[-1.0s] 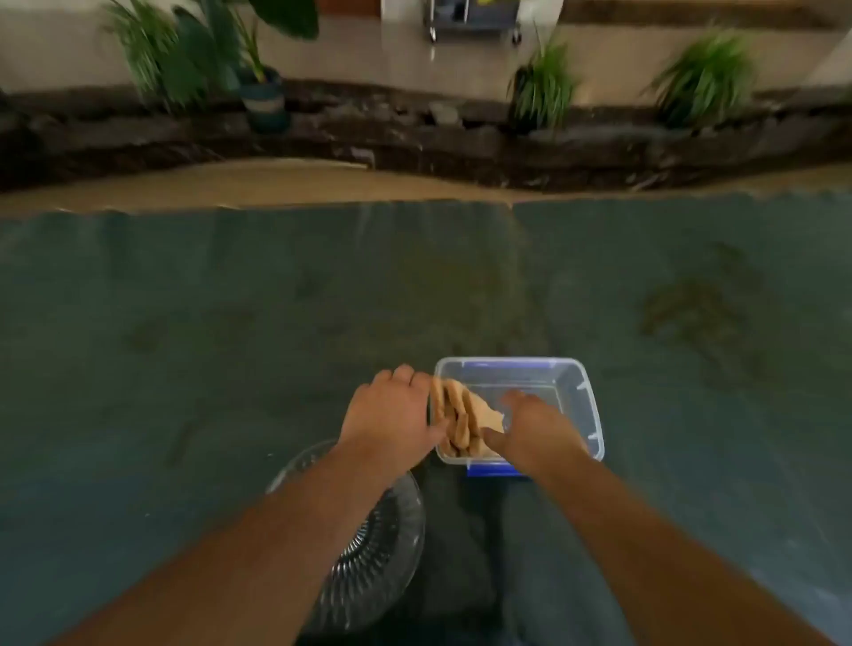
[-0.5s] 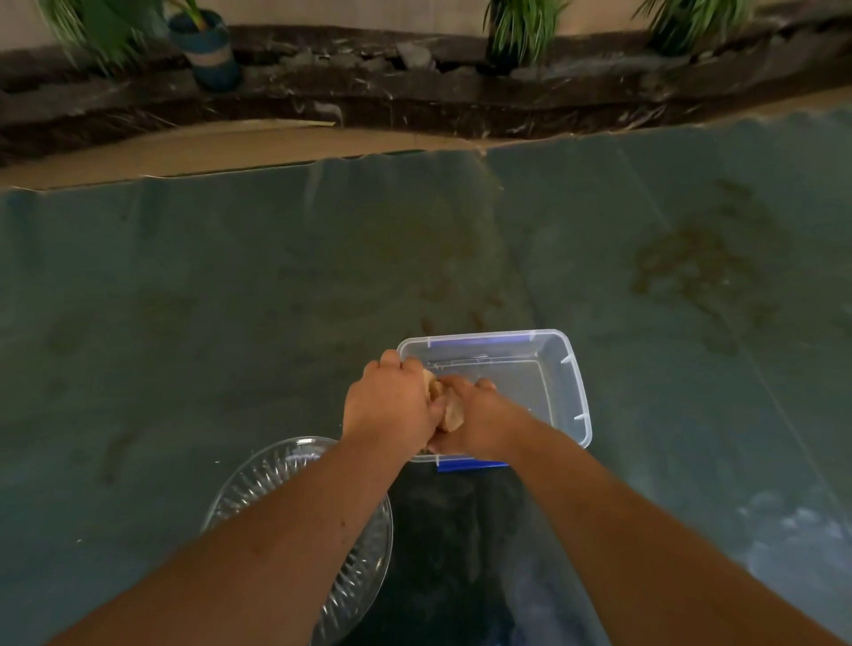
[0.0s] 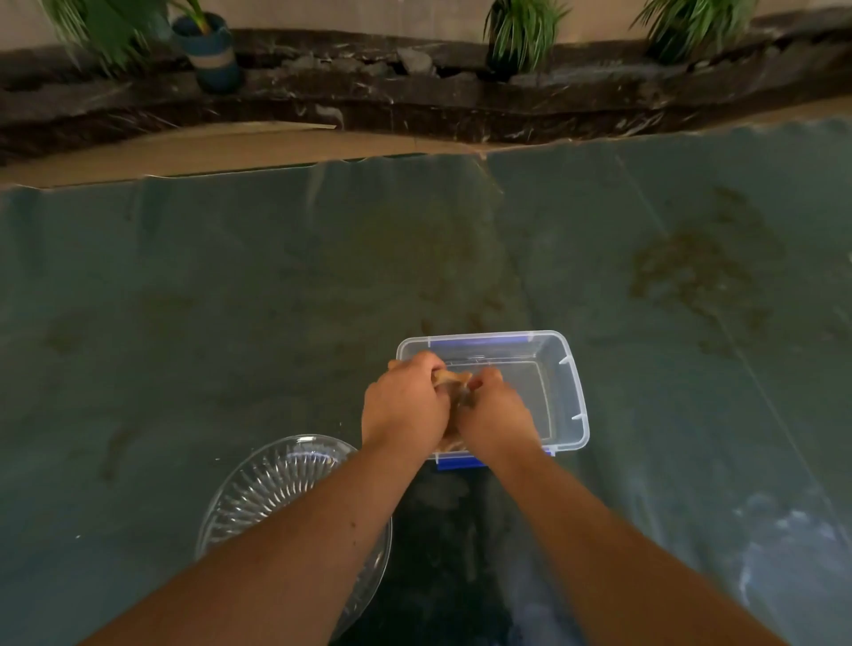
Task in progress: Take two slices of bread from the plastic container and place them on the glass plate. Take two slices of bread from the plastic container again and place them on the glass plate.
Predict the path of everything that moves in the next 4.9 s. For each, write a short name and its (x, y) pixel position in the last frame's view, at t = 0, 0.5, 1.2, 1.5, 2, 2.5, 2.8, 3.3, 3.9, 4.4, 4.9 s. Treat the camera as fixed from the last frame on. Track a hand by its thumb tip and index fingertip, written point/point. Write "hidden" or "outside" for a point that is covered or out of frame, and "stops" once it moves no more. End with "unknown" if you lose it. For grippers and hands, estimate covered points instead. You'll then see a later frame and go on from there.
slice of bread: (443, 380) (339, 363) (232, 505) (240, 487) (249, 502) (254, 504) (250, 503) stops
slice of bread: (459, 410) (418, 403) (328, 497) (328, 490) (337, 482) (343, 481) (326, 484) (343, 485) stops
slice of bread: (400, 404) (400, 404) (400, 404) (400, 404) (400, 404) (400, 404) (400, 404) (405, 412) (407, 405) (370, 404) (259, 539)
slice of bread: (416, 411) (416, 411) (416, 411) (416, 411) (416, 411) (416, 411) (416, 411) (416, 411) (439, 407) (407, 396) (323, 526)
left hand: (447, 375)/(446, 369) (343, 369)/(337, 351) (207, 504)/(195, 462) (254, 541)/(252, 490) (272, 565)/(275, 523) (282, 531)/(283, 482) (286, 508)/(282, 486) (411, 360)/(379, 370) (404, 388)/(395, 379) (348, 397)/(345, 384) (226, 542)/(233, 525)
right hand: (463, 396)/(469, 389) (435, 386)/(427, 353) (345, 498)/(341, 444) (310, 530)/(293, 480) (321, 524)/(301, 471) (324, 529)/(306, 474) (311, 514)/(297, 477) (401, 380)/(438, 364) (432, 400)/(435, 389) (417, 374)/(424, 383) (344, 521)/(356, 488)

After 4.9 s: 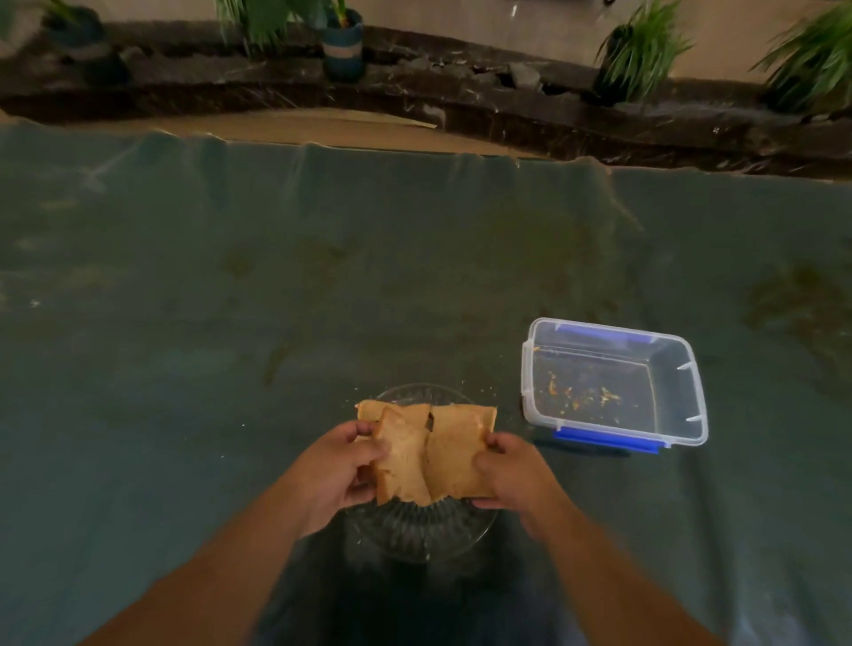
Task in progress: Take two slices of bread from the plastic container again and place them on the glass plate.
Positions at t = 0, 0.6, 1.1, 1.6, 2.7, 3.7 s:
slice of bread: (401, 458) (387, 477) (386, 481) (388, 489) (394, 518) (394, 517)
slice of bread: (458, 459) (451, 476) (450, 478) (455, 487) (451, 502) (448, 504)
left hand: (387, 449)/(389, 438) (403, 479)/(401, 446) (408, 491)/(401, 456) (407, 483)/(391, 438) (419, 479)/(404, 427) (417, 490)/(403, 444)
right hand: (476, 460)/(480, 438) (449, 484)/(447, 446) (447, 490)/(438, 459) (454, 461)/(456, 441) (462, 465)/(446, 421) (449, 469)/(449, 422)

